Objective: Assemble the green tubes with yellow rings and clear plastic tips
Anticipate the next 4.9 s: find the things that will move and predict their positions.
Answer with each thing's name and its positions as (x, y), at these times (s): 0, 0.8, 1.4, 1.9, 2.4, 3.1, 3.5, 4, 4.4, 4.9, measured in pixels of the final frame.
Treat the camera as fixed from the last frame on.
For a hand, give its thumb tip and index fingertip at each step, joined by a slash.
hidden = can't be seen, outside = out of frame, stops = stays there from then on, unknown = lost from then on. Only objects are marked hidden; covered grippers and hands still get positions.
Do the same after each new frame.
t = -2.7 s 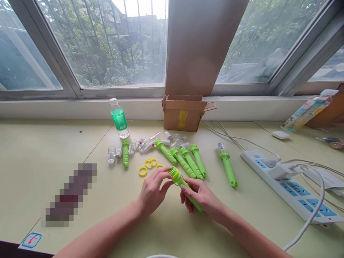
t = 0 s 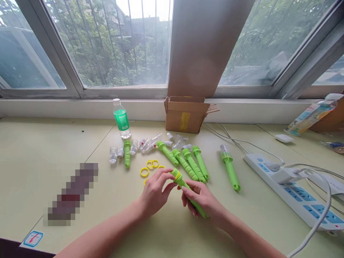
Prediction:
right hand: (181, 187)/(179, 192) (182, 187)/(177, 191) (184, 185)/(179, 193) (181, 189)/(180, 187) (184, 185)/(183, 194) (185, 185)/(183, 196) (181, 191)/(179, 186) (183, 185)/(182, 196) (181, 188)/(183, 197) (181, 190)/(182, 199)

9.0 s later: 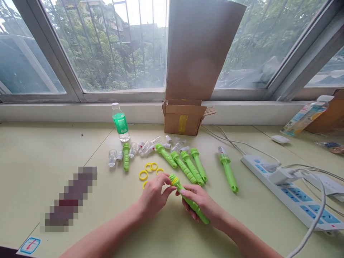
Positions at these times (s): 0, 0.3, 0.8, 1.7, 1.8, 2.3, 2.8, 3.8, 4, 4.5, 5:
right hand: (180, 191)/(180, 199) (180, 191)/(179, 199) (179, 191)/(181, 198) (178, 190)/(180, 186) (179, 189)/(181, 188) (183, 183)/(180, 193) (181, 188)/(179, 191) (181, 187)/(179, 198) (182, 185)/(179, 198) (179, 190)/(173, 184) (180, 190)/(173, 184)

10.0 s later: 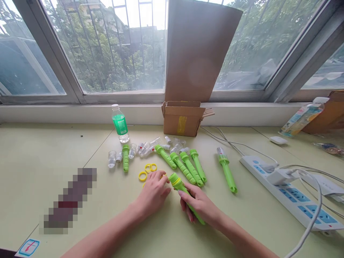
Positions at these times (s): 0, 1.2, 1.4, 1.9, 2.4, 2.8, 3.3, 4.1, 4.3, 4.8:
green plastic tube: (187, 199) (189, 193) (189, 192) (189, 192) (187, 188) stops
yellow ring: (176, 181) (182, 176) (182, 175) (182, 176) (180, 179) stops
clear tip insert with white base: hidden hidden hidden (146, 150) (164, 163) (168, 171) (170, 168) (172, 167) (172, 167) (168, 169)
clear plastic cap: hidden hidden hidden hidden hidden (146, 150) (146, 150) (147, 150) (146, 148) (158, 166)
left hand: (168, 189)/(169, 184) (158, 169)/(153, 160) (159, 168)/(154, 161) (155, 159)/(153, 158) (159, 159)/(161, 161) (169, 166)/(170, 169) (165, 163)/(169, 158) (144, 157)/(150, 154) (143, 152)/(147, 147) (150, 157)/(154, 156)
right hand: (179, 191)/(173, 190) (185, 182)/(178, 184) (185, 182)/(178, 184) (185, 182)/(177, 183) (181, 190)/(182, 194) (180, 194)/(182, 185) (183, 189)/(181, 196) (185, 187)/(183, 195) (185, 187)/(182, 193) (182, 189)/(179, 187)

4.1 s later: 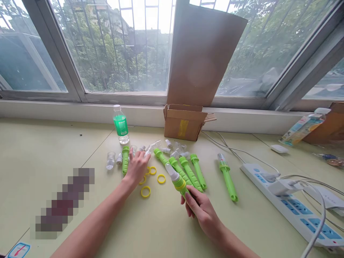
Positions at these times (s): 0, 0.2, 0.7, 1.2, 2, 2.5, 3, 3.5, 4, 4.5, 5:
green plastic tube: (188, 196) (188, 196) (187, 196) (186, 196) (186, 193) (186, 194) (188, 191) (186, 194) (180, 201) (183, 195) (178, 199)
yellow ring: (181, 186) (181, 185) (178, 185) (176, 187) (177, 182) (177, 184) (177, 181) (174, 185) (168, 192) (172, 187) (169, 196)
clear tip insert with white base: (172, 172) (172, 172) (168, 174) (167, 176) (168, 174) (169, 175) (168, 174) (165, 178) (160, 185) (162, 181) hidden
clear plastic cap: (147, 153) (147, 151) (158, 170) (164, 174) (166, 172) (166, 173) (165, 172) (163, 176) (159, 184) (162, 181) (161, 192)
left hand: (144, 159)/(150, 157) (143, 154)/(147, 150) (150, 161)/(155, 159) (156, 164)/(158, 164) (171, 173)/(163, 164) (170, 174)/(165, 163) (169, 171)/(168, 168) (168, 172)/(168, 169) (162, 163)/(159, 166) (163, 163)/(166, 172) (170, 174)/(166, 185)
right hand: (185, 194)/(183, 202) (185, 193)/(181, 199) (182, 195)/(179, 193) (182, 196)/(178, 193) (184, 195)/(180, 186) (184, 193)/(184, 199) (185, 193)/(184, 187) (182, 196)/(181, 197) (179, 203)/(175, 201) (182, 198)/(177, 190) (182, 203)/(177, 193)

